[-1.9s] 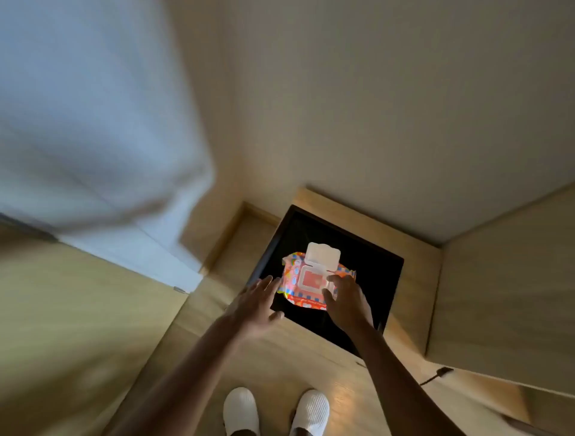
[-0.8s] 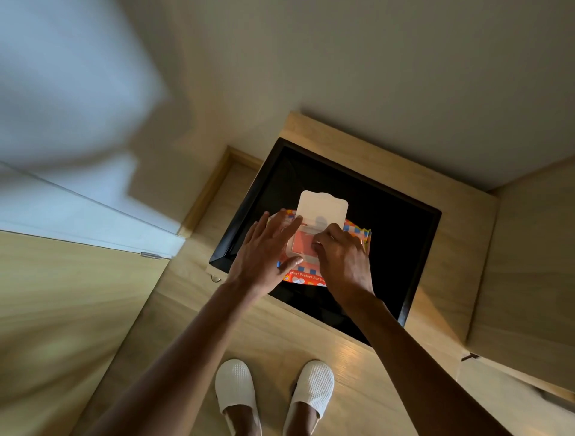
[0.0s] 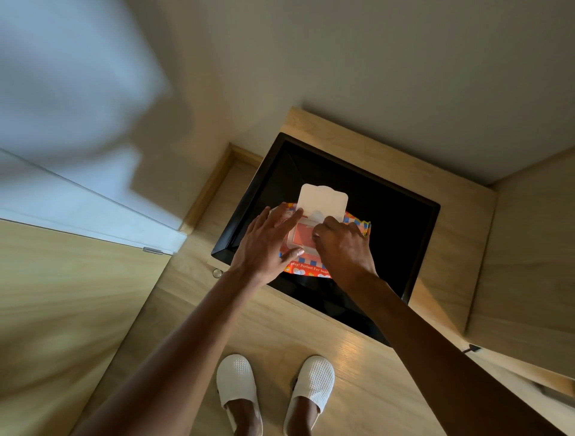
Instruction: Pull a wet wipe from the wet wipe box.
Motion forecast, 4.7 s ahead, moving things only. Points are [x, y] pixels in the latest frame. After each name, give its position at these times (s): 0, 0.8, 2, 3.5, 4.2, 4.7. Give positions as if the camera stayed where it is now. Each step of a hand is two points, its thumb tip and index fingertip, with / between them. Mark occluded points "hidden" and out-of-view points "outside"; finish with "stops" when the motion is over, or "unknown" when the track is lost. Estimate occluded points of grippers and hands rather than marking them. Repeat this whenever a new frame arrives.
right hand: [318, 259]/[320, 242] [314, 246]/[317, 239] [317, 243]/[322, 235] [321, 247]/[323, 241] [315, 241]/[321, 232] [315, 252]/[321, 245]

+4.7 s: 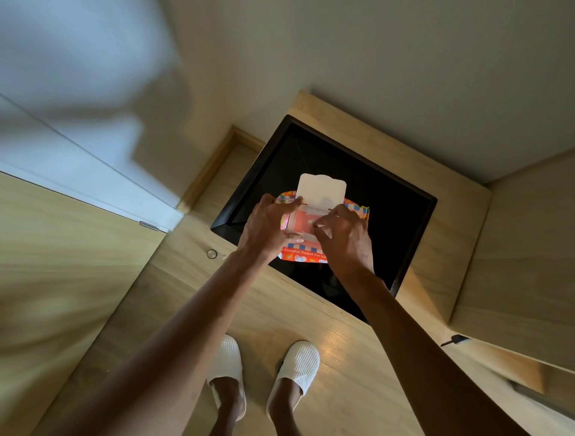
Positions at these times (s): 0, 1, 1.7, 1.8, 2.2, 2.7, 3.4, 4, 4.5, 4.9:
white wet wipe: hidden [313, 221] [317, 220] [318, 219] [318, 217] [317, 216] [325, 215] [318, 228] [319, 227] [321, 225]
right hand: [313, 233]/[319, 226] [320, 220]/[327, 218] [322, 221]/[330, 218] [319, 228]/[328, 222] [330, 218]/[334, 216] [323, 222]/[330, 213] [337, 197]/[340, 200] [329, 245]/[334, 232] [324, 234]/[333, 230] [332, 226]/[336, 223]

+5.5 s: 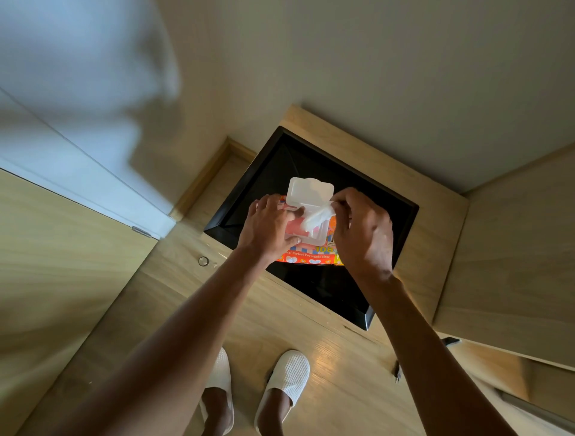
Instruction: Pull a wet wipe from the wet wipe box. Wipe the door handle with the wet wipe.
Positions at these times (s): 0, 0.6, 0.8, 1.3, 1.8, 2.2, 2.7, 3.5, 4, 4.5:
white wet wipe: [317, 217] [325, 198] [326, 194] [384, 133] hidden hidden hidden hidden hidden hidden
left hand: [301, 240]/[297, 208] [301, 240]/[294, 211] [303, 240]/[292, 206] [422, 164]/[392, 107] unknown
right hand: [340, 200]/[338, 200] [378, 155]/[374, 160] [382, 143]/[375, 156] outside unknown

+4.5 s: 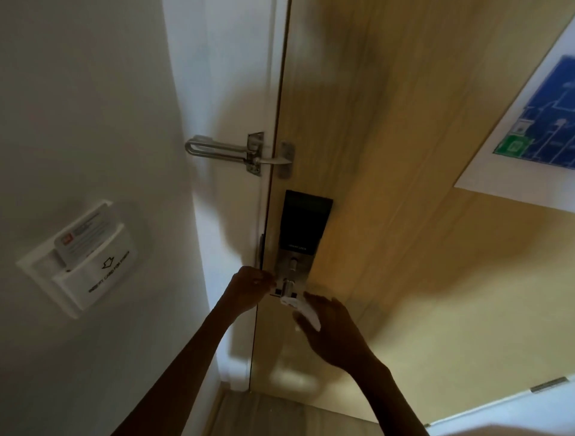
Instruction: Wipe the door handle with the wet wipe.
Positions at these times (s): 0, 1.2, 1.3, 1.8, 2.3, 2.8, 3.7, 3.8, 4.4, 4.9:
white wet wipe: [306, 311] [358, 332] [365, 330] [334, 315] [322, 307] [315, 310] [336, 289] [340, 292] [316, 318] [307, 315]
left hand: [272, 285]/[278, 285] [278, 268]/[272, 286] [279, 269]/[272, 287] [276, 267]/[266, 283] [275, 265]/[263, 281] [275, 264]/[265, 281] [275, 265]/[260, 285] [275, 264]/[262, 286] [275, 264]/[260, 286] [275, 263]/[263, 280]
right hand: [297, 310]/[298, 288] [351, 319]/[353, 332] [364, 309]/[359, 319] [327, 307]/[322, 302] [319, 307]/[313, 300] [317, 321]/[312, 303] [351, 270]/[344, 270] [353, 270]/[345, 274] [311, 294]/[314, 290] [306, 312]/[307, 300]

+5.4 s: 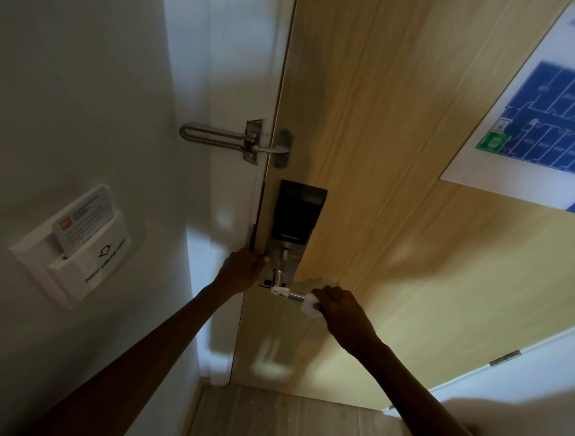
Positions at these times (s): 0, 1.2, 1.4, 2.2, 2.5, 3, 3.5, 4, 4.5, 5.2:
white wet wipe: [311, 306] [325, 301] [339, 294] [279, 285] [283, 288] [291, 295] [307, 297] [311, 294] [309, 291] [272, 287]
right hand: [319, 311]/[314, 295] [327, 308]/[332, 299] [340, 291]/[337, 291] [273, 284]/[276, 280] [270, 298]/[273, 291] [290, 305]/[292, 288] [308, 304]/[309, 291] [313, 292]/[307, 285] [310, 284]/[304, 288] [271, 295]/[272, 286]

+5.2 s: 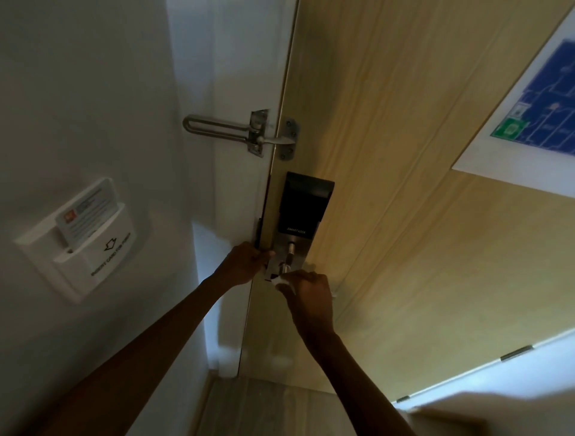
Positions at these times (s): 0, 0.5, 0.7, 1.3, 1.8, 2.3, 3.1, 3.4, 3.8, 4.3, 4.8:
white wet wipe: [279, 281] [313, 294] [320, 294] [355, 302] [334, 303] [335, 305] [323, 295] [318, 292] [318, 292] [338, 310] [314, 291]
right hand: [277, 289]/[279, 281] [313, 291]/[309, 287] [321, 291]/[319, 288] [353, 292]/[352, 292] [339, 295]/[335, 288] [341, 301]/[338, 292] [327, 303]/[324, 294] [327, 302]/[321, 289] [328, 301]/[322, 287] [348, 297]/[352, 291] [314, 288]/[311, 283]

